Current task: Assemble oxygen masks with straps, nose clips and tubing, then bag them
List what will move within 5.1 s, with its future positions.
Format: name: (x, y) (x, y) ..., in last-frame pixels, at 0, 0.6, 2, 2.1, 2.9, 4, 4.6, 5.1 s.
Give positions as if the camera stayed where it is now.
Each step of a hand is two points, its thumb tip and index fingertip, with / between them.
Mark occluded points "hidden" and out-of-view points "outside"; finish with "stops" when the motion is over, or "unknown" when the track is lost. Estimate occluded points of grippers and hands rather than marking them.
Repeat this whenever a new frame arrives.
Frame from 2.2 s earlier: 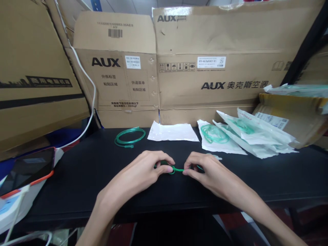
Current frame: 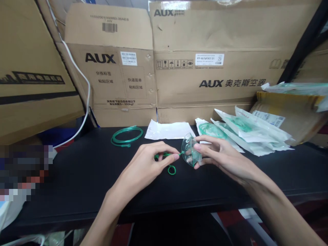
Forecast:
clear oxygen mask: (191, 151) (188, 153) (189, 169) (189, 169) (183, 169) (179, 163) (181, 160) (190, 146)
green elastic strap: (169, 163) (169, 163) (172, 165) (172, 165) (174, 170) (168, 174) (157, 188) (172, 172)
left hand: (179, 156)/(180, 157) (178, 156)/(179, 155) (175, 163)/(175, 161) (178, 164)/(178, 158) (180, 165)/(181, 159) (175, 162)/(177, 157) (178, 153)/(177, 150) (170, 153)/(170, 152)
right hand: (195, 146)/(190, 142) (191, 152)/(188, 147) (190, 158)/(186, 160) (190, 159)/(186, 161) (193, 158)/(188, 159) (204, 148)/(202, 151) (183, 169)/(174, 145) (191, 153)/(185, 140)

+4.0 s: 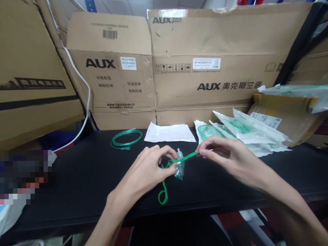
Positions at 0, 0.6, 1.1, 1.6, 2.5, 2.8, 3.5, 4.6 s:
clear oxygen mask: (178, 165) (180, 163) (188, 148) (192, 148) (186, 152) (187, 153) (188, 153) (182, 151)
green elastic strap: (167, 176) (156, 191) (171, 174) (174, 167) (175, 163) (176, 165) stops
left hand: (174, 165)/(176, 160) (176, 156)/(176, 152) (169, 156)/(169, 155) (160, 171)/(169, 171) (174, 156)/(175, 157) (175, 156)/(176, 157) (176, 154)/(175, 157) (179, 154)/(181, 157)
right hand: (202, 150)/(200, 153) (182, 171)/(173, 147) (189, 155)/(183, 142) (192, 153)/(186, 142) (185, 153)/(185, 151) (185, 153)/(186, 153) (186, 154)/(187, 155) (185, 152)/(185, 145)

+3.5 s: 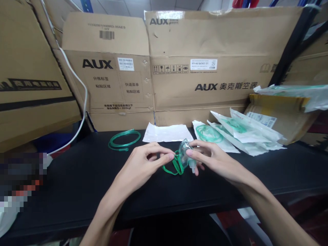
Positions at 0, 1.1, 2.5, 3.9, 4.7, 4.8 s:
clear oxygen mask: (187, 153) (180, 151) (183, 148) stops
left hand: (175, 154)/(174, 157) (178, 154)/(180, 157) (182, 151)/(185, 150) (182, 150)/(186, 150) (181, 149)/(182, 149) (181, 149)/(182, 149)
right hand: (185, 154)/(186, 155) (184, 152)/(184, 145) (189, 148)/(190, 151) (186, 153)/(181, 152) (199, 138)/(200, 139) (199, 140)/(199, 141)

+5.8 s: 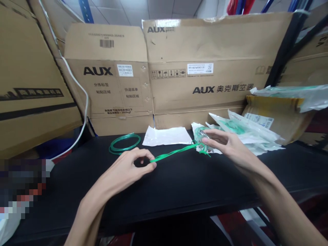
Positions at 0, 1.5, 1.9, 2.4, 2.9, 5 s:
clear oxygen mask: (203, 139) (183, 167) (193, 166) (196, 166) stops
green elastic strap: (177, 152) (168, 173) (177, 174) (174, 176) hidden (200, 172)
coiled green tubing: (125, 143) (126, 142) (129, 165) (136, 180) (127, 180) (167, 168)
left hand: (157, 164)/(153, 166) (126, 148)/(125, 147) (123, 183)/(130, 179) (128, 208)/(131, 210) (147, 189)/(145, 191) (170, 175)/(169, 175)
right hand: (201, 140)/(198, 134) (181, 172)/(176, 163) (193, 170)/(186, 158) (137, 162)/(136, 154) (138, 177)/(141, 172) (205, 167)/(188, 156)

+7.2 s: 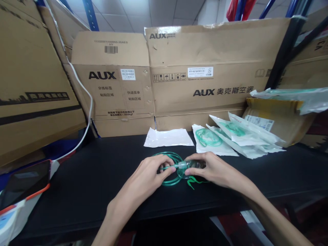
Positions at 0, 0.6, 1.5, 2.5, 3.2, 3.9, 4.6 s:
clear oxygen mask: (191, 167) (189, 165) (188, 164) (186, 161) (190, 156) stops
green elastic strap: (193, 181) (192, 178) (190, 175) (189, 173) (197, 172) (201, 180) (202, 178)
left hand: (175, 167)/(174, 169) (171, 162)/(177, 166) (175, 165)/(176, 174) (173, 159)/(179, 159) (172, 156)/(175, 154) stops
right hand: (184, 172)/(183, 163) (184, 171)/(181, 160) (183, 170)/(180, 160) (182, 164)/(180, 159) (183, 163)/(182, 151) stops

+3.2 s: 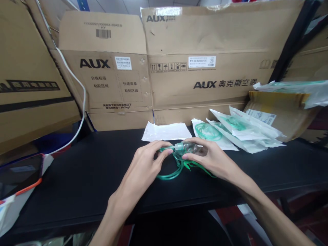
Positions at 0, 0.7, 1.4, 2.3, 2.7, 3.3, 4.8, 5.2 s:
green elastic strap: (196, 167) (200, 175) (201, 173) (203, 169) (201, 166) (201, 166) (205, 175) (205, 175)
left hand: (170, 150)/(173, 148) (168, 149)/(173, 150) (169, 150)/(174, 151) (174, 152)/(176, 158) (173, 152)/(176, 154) (173, 151)/(176, 152) stops
right hand: (182, 157)/(181, 145) (184, 154)/(182, 147) (183, 155)/(182, 146) (185, 155)/(183, 149) (185, 155)/(183, 147) (184, 152)/(183, 145) stops

